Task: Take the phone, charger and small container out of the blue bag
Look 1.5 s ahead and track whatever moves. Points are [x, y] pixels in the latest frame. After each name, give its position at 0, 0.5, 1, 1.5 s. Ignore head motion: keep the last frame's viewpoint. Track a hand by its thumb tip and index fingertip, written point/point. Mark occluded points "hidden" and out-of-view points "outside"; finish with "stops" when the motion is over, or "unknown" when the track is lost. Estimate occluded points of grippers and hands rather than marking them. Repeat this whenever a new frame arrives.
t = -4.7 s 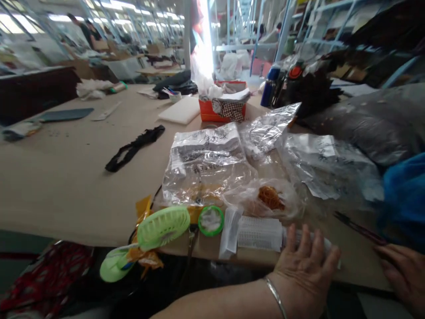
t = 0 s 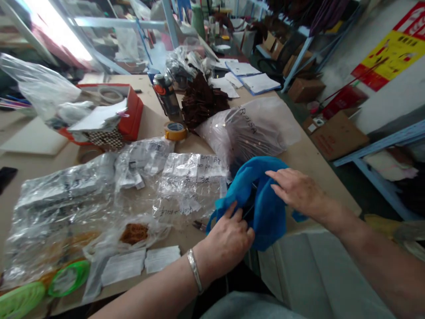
blue fabric bag: [259, 202] [273, 216] [275, 207] [268, 207]
left hand: [249, 240]/[246, 243] [240, 244]/[240, 248] [263, 206]/[260, 209] [256, 207]/[258, 208]
right hand: [274, 186]/[267, 176] [285, 210]/[273, 205] [290, 223]/[276, 222] [270, 202]/[264, 207]

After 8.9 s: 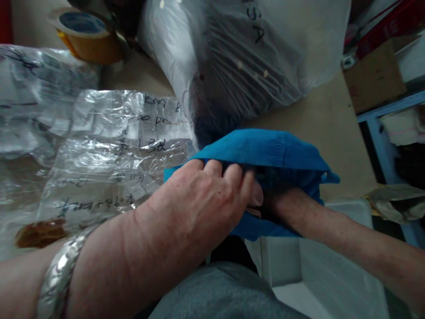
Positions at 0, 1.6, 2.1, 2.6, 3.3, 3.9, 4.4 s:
blue fabric bag: [266, 177] [258, 192] [252, 192] [252, 187] [240, 182] [238, 199] [236, 212]
white charger with cable: hidden hidden hidden [347, 130] [316, 140] stops
pink pouch with strap: [254, 195] [241, 174] [243, 172] [243, 176] [231, 186] [228, 199] [228, 199]
left hand: [227, 198]/[236, 192] [217, 179]/[222, 178] [222, 178]/[226, 178] [221, 186]/[234, 176] [239, 217]/[237, 212] [236, 282]/[229, 292] outside

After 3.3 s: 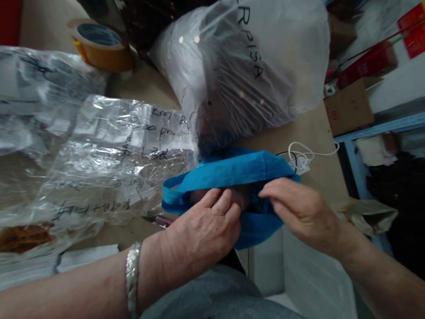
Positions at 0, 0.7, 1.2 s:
blue fabric bag: [236, 195] [232, 210] [231, 222]
pink pouch with strap: [226, 197] [222, 209] [222, 209]
left hand: [233, 227]/[231, 222] [227, 287]/[221, 296] outside
right hand: [279, 195]/[265, 193] [247, 220]/[238, 219] unknown

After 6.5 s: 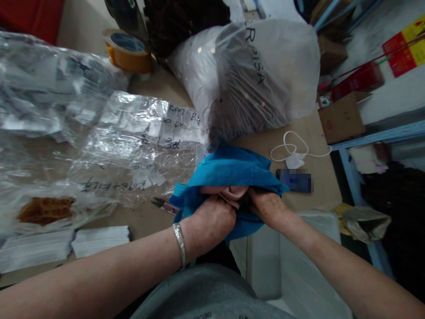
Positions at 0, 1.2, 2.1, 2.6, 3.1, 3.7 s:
blue fabric bag: [229, 188] [231, 215] stops
right hand: [250, 202]/[246, 191] [250, 221]/[244, 204] unknown

